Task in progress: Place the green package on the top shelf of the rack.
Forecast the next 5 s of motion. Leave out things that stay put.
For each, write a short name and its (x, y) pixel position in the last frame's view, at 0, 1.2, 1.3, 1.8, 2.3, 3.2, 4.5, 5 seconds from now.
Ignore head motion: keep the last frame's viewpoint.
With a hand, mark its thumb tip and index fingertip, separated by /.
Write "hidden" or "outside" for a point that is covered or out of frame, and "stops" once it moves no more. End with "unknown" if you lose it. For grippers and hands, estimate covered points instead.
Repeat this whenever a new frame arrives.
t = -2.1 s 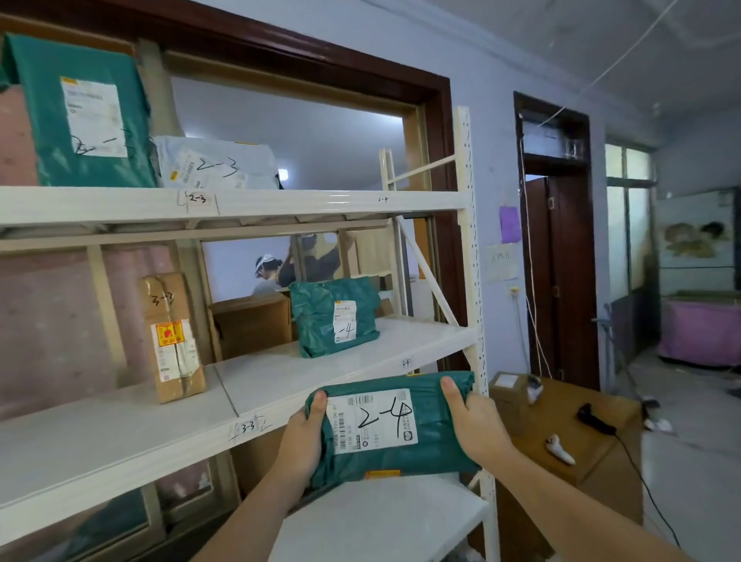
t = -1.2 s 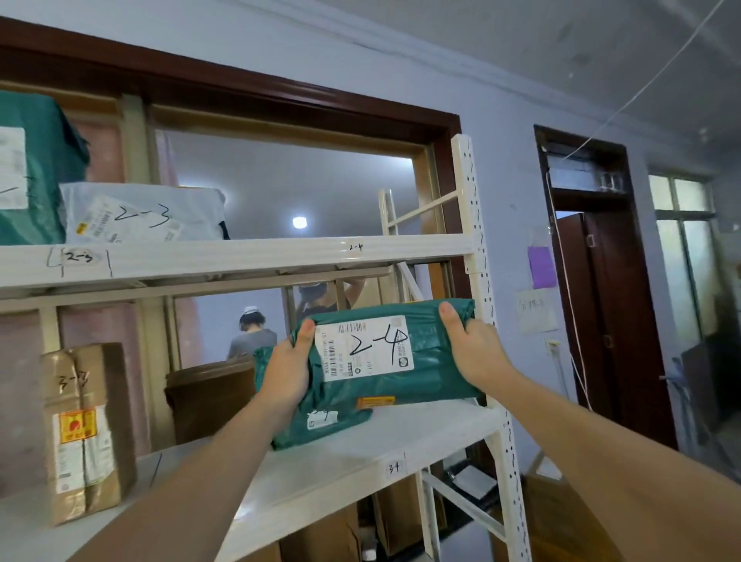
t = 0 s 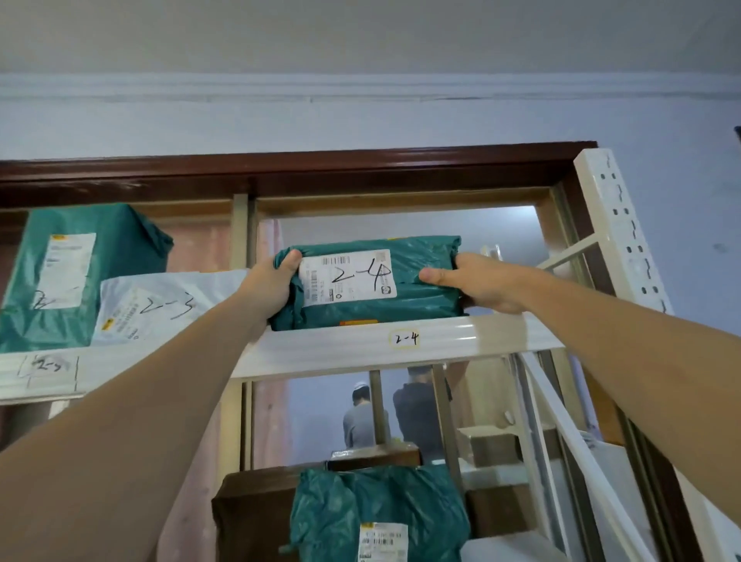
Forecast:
teal mailer package marked 2-4: (368, 282) (369, 291) (368, 292) (368, 293) (370, 291) (362, 291) (344, 288) (344, 288)
left hand: (297, 248)/(309, 272) (342, 307)/(320, 300) (339, 307)/(316, 300) (339, 309)/(319, 303) (336, 302)/(305, 279) (326, 298)/(297, 288) outside unknown
right hand: (417, 274)/(417, 277) (406, 295)/(417, 296) (404, 296)/(420, 298) (402, 298)/(423, 300) (410, 301)/(433, 309) (432, 300)/(469, 309) outside outside

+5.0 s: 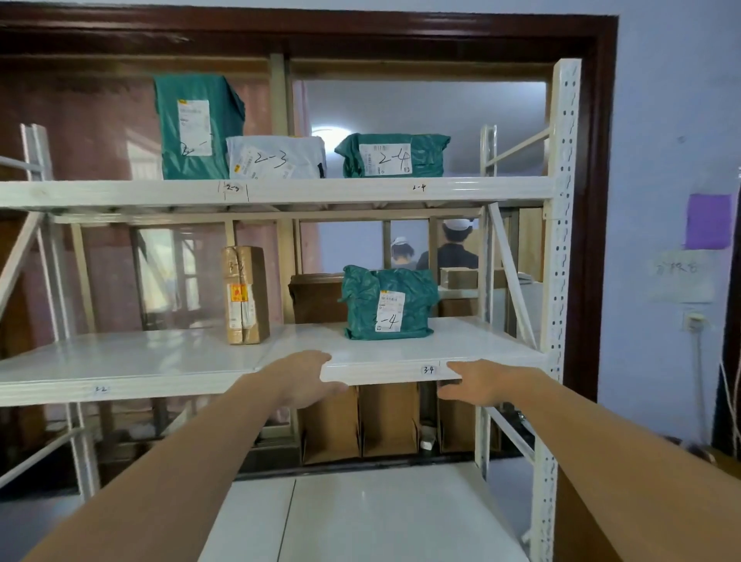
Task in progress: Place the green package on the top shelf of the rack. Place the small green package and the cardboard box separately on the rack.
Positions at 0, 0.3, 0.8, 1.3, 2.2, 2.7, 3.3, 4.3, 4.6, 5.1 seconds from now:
left hand: (347, 384)/(330, 352) (334, 410)/(317, 384) (119, 514)/(101, 479) outside outside outside outside outside outside outside
right hand: (438, 390)/(445, 366) (418, 390)/(429, 363) (232, 459)/(238, 434) outside outside outside outside outside outside outside

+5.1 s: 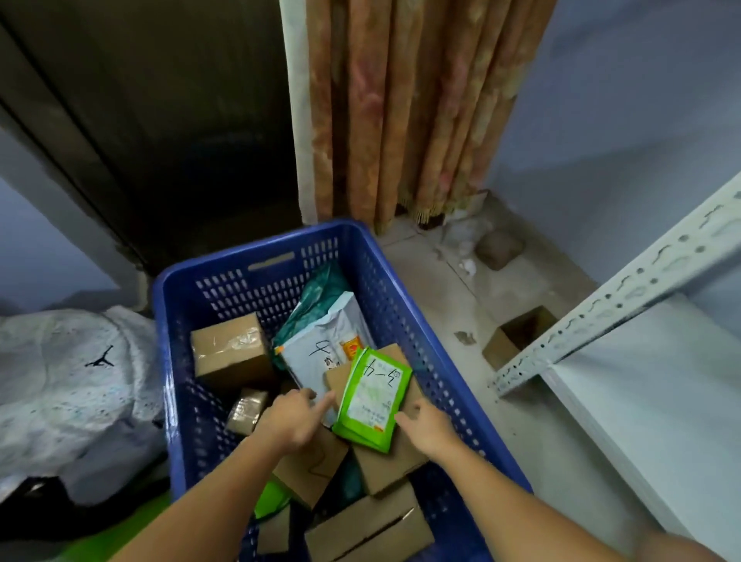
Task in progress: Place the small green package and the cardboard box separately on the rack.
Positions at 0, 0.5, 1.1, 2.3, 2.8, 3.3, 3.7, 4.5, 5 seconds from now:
small cardboard box marked 2-2: (310, 463) (314, 459) (285, 429) hidden hidden hidden hidden hidden hidden
left hand: (334, 391)/(313, 401) (324, 487)/(321, 411) (275, 471)/(263, 383) unknown
right hand: (399, 416)/(414, 410) (369, 399)/(402, 394) (368, 403)/(376, 380) unknown

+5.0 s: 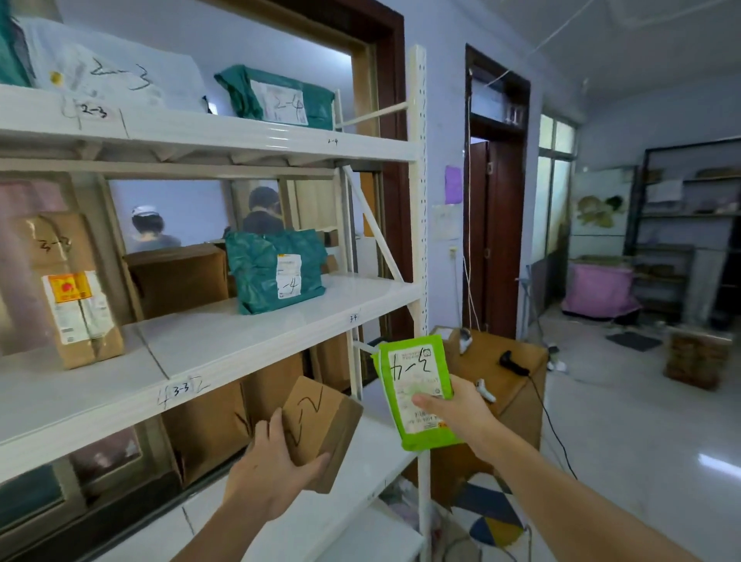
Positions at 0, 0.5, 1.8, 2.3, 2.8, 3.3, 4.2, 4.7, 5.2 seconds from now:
small lime green packet marked 3-4: (418, 392) (439, 334) (379, 279) (394, 272) (372, 270) (357, 270) (422, 243) stops
small cardboard box marked 2-2: (317, 431) (376, 385) (360, 361) (367, 361) (354, 359) (327, 372) (359, 277) (331, 249) (294, 282)
left hand: (332, 447)/(278, 403) (388, 394)/(343, 363) (371, 364)/(332, 348) (381, 367)/(339, 352) (369, 365)/(320, 354) (344, 382)/(297, 370) (377, 296)/(342, 251) (323, 223)/(300, 237) (274, 262)/(264, 277)
right hand: (414, 399)/(414, 384) (431, 343)/(431, 333) (359, 288)/(367, 275) (362, 288)/(362, 293) (348, 285)/(349, 288) (336, 280)/(336, 284) (360, 241)/(346, 256) (350, 223)/(329, 236) (315, 248)/(291, 257)

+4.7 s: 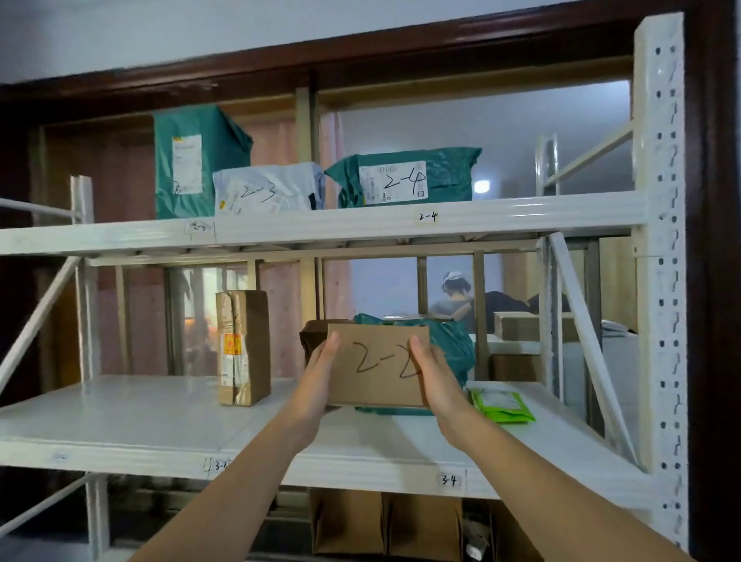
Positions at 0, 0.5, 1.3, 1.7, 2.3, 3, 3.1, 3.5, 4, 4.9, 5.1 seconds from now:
small cardboard box marked 2-2: (377, 366) (279, 403) outside outside outside outside outside outside outside (35, 214) (31, 214)
left hand: (337, 332)/(348, 340) (226, 375)/(257, 385) outside outside outside outside outside outside outside (18, 227)/outside (15, 226)/outside
right hand: (413, 333)/(404, 344) (323, 364)/(316, 366) outside outside outside outside outside outside outside/(3, 203) (38, 232)/(63, 199) (25, 236)/(63, 219)

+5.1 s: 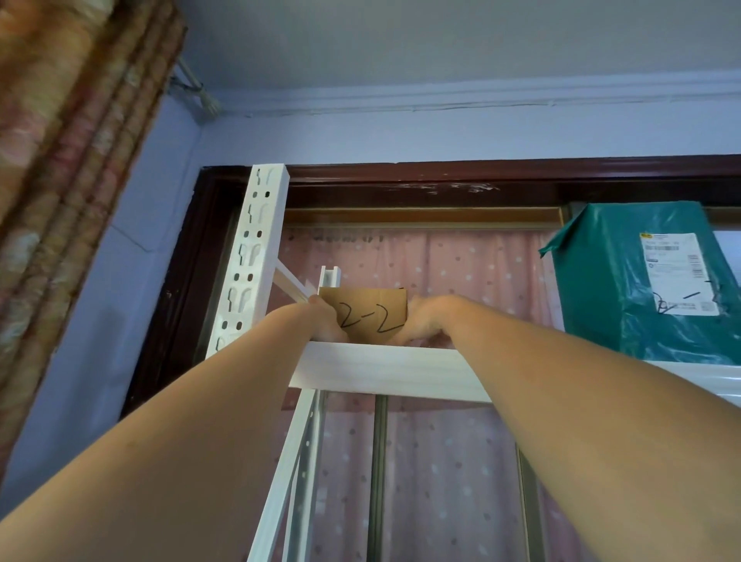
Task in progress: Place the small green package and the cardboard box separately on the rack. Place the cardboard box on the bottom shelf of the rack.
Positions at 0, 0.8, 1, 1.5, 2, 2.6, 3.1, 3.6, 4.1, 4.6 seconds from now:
left hand: (347, 333)/(308, 293) (329, 364)/(317, 331) (289, 501)/(284, 432) outside unknown
right hand: (384, 354)/(407, 329) (399, 404)/(410, 347) (358, 513)/(365, 412) outside unknown

